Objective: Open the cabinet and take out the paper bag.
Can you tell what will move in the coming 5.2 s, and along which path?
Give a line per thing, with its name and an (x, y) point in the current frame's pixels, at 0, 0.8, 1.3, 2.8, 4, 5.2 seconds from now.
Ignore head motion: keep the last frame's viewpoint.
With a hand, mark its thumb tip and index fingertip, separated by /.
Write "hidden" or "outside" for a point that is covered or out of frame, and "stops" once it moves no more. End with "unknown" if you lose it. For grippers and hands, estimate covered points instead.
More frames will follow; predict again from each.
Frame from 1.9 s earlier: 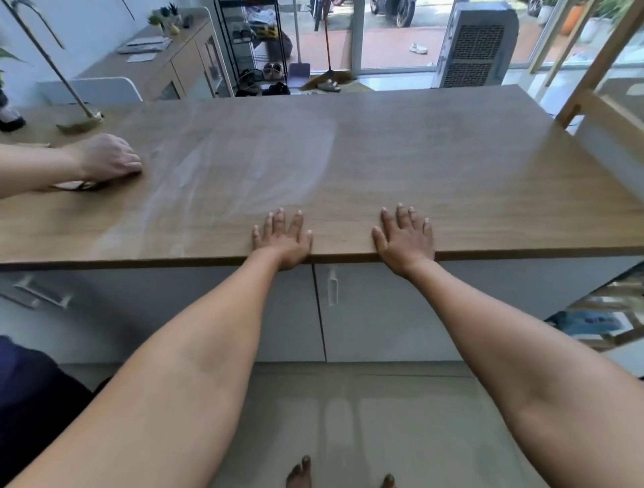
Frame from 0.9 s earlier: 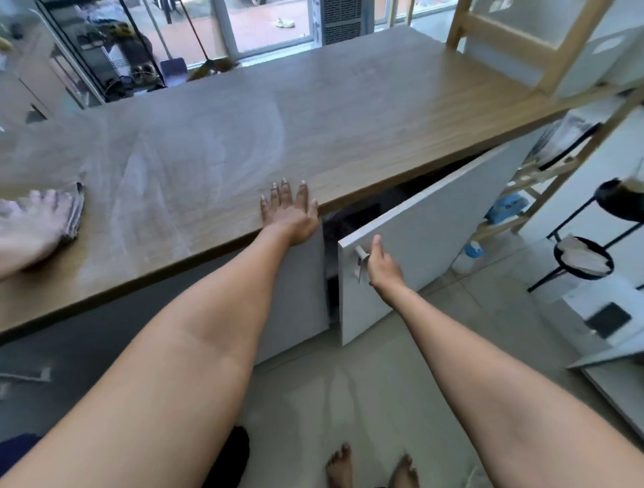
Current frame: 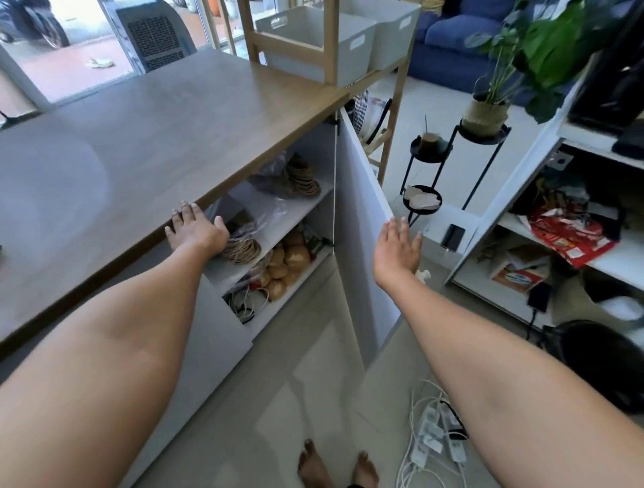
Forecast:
white cabinet door: (366, 241) (415, 240) (370, 175) stops
plastic pack of small paper bags: (290, 175) (290, 175) (290, 175) (290, 175) (312, 193) (353, 133)
left hand: (217, 217)/(188, 203) (286, 212)/(267, 192) (280, 192)/(263, 178) (277, 168)/(270, 182) (297, 193)/(303, 203) (335, 137)/(337, 156)
right hand: (396, 254)/(392, 216) (386, 232)/(389, 201) (353, 198)/(353, 172) (306, 150)/(308, 159) (323, 180)/(317, 197) (377, 116)/(362, 137)

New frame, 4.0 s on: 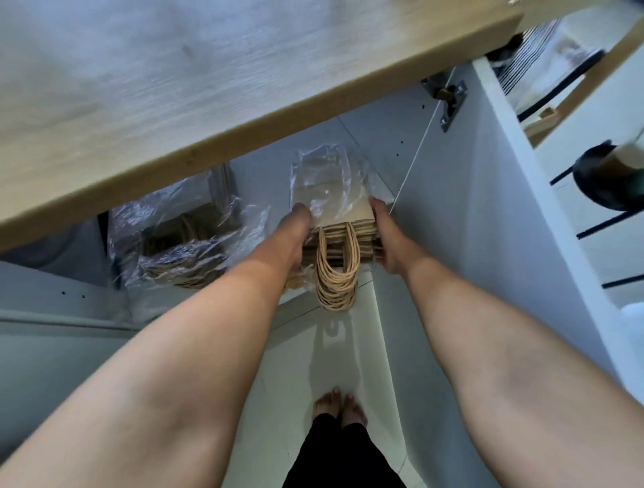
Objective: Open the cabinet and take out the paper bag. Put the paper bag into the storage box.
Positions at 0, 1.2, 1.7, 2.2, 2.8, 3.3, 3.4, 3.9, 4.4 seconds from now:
plastic pack of small paper bags: (335, 216) (412, 256) outside outside outside outside outside stops
left hand: (306, 208)/(316, 224) (307, 277)/(309, 326) outside outside outside outside outside outside (56, 275)/(82, 288)
right hand: (368, 196)/(346, 220) (625, 262)/(463, 284) unknown

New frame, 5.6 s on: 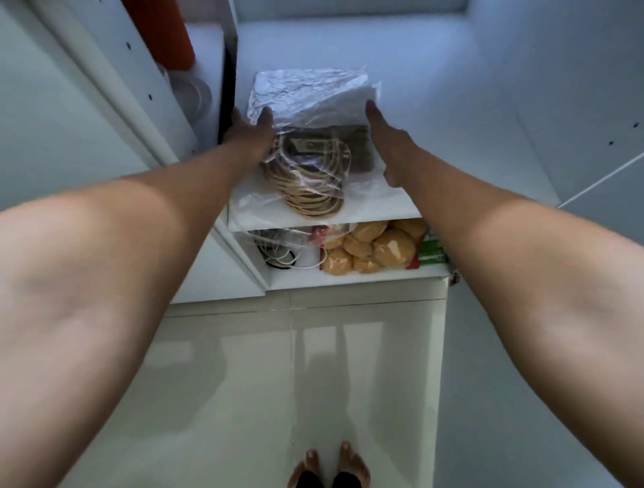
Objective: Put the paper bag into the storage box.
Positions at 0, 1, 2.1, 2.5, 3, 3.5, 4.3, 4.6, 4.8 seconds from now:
plastic pack of large paper bags: (310, 136) (339, 227) (513, 477) hidden hidden hidden outside outside outside
left hand: (264, 107)/(230, 110) (285, 195)/(287, 237) (462, 234)/(379, 337) unknown
right hand: (365, 97)/(388, 136) (385, 221)/(382, 251) outside unknown

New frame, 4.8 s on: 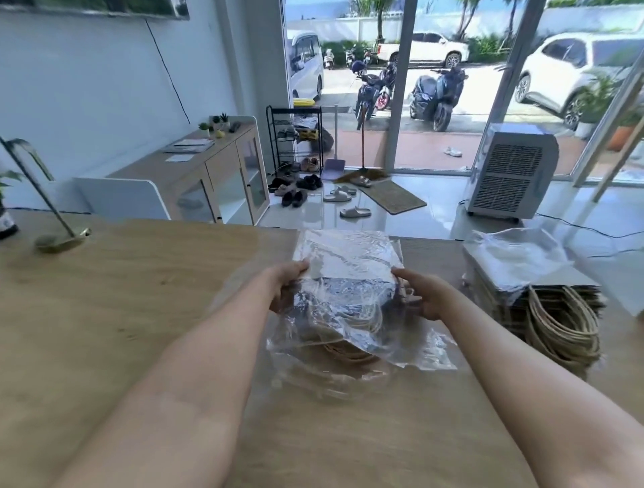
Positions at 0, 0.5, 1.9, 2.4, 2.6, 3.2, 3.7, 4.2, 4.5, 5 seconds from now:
plastic pack of small paper bags: (533, 290) (533, 290) (547, 308) (549, 305) (553, 305) (550, 303) (558, 302) (552, 300) (553, 340) outside
stack of brown paper bags: hidden hidden hidden hidden hidden (552, 287) (554, 283) (560, 282) (606, 305) outside
left hand: (315, 261)/(302, 283) (318, 244)/(298, 247) (532, 268)/(501, 254) (518, 254)/(509, 262) (516, 258)/(506, 264) (511, 263)/(504, 271) (511, 266)/(508, 274) (515, 255)/(501, 260) (525, 254)/(502, 261) outside
right hand: (388, 269)/(392, 283) (414, 254)/(419, 261) (608, 310)/(614, 325) (609, 276)/(595, 317) (591, 264)/(584, 302) (552, 276)/(558, 284) (537, 280)/(543, 311) (550, 288)/(549, 299) (623, 322)/(614, 332) outside

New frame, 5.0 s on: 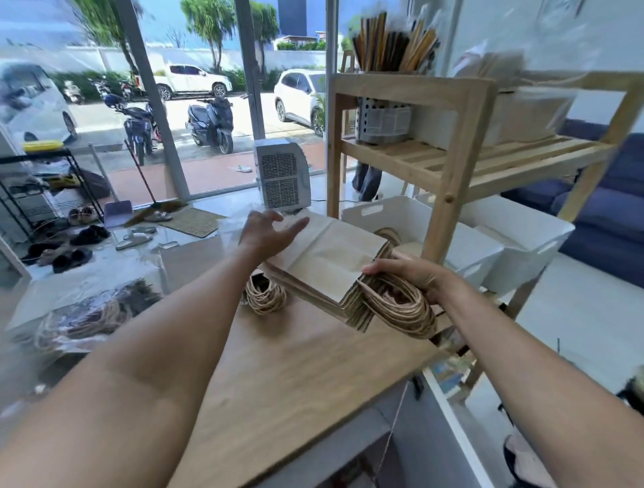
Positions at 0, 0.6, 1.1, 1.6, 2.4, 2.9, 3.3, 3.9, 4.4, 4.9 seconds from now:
stack of brown paper bags: (324, 262) (345, 340) (325, 328) (326, 331) (330, 329) (331, 333) (331, 333) (333, 332) (316, 301) (317, 311)
left hand: (307, 217)/(283, 219) (322, 346)/(322, 325) (301, 344)/(297, 311) (303, 355)/(295, 317) (325, 341)/(319, 295) (323, 333)/(318, 294) (323, 336)/(320, 294) (326, 340)/(316, 302) (311, 319)/(307, 284) (313, 334)/(303, 315)
right hand: (365, 272)/(364, 266) (399, 345)/(383, 294) (375, 349)/(370, 272) (370, 351)/(368, 267) (361, 353)/(370, 266) (377, 319)/(367, 309) (374, 305)/(373, 306) (368, 288)/(373, 305) (386, 338)/(424, 265) (351, 311)/(353, 249)

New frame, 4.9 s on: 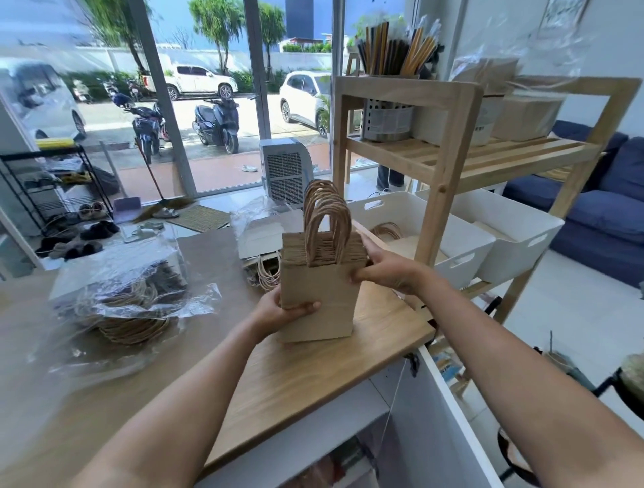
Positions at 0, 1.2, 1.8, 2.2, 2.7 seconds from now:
stack of brown paper bags: (320, 287) (320, 290) (352, 300) (501, 339) (568, 318)
left hand: (316, 308)/(307, 292) (301, 305)/(304, 262) (327, 298)/(333, 267) (476, 319)/(478, 298) (571, 277)/(566, 296)
right hand: (351, 285)/(353, 233) (342, 299)/(339, 249) (374, 295)/(370, 264) (539, 331)/(536, 301) (626, 294)/(638, 309)

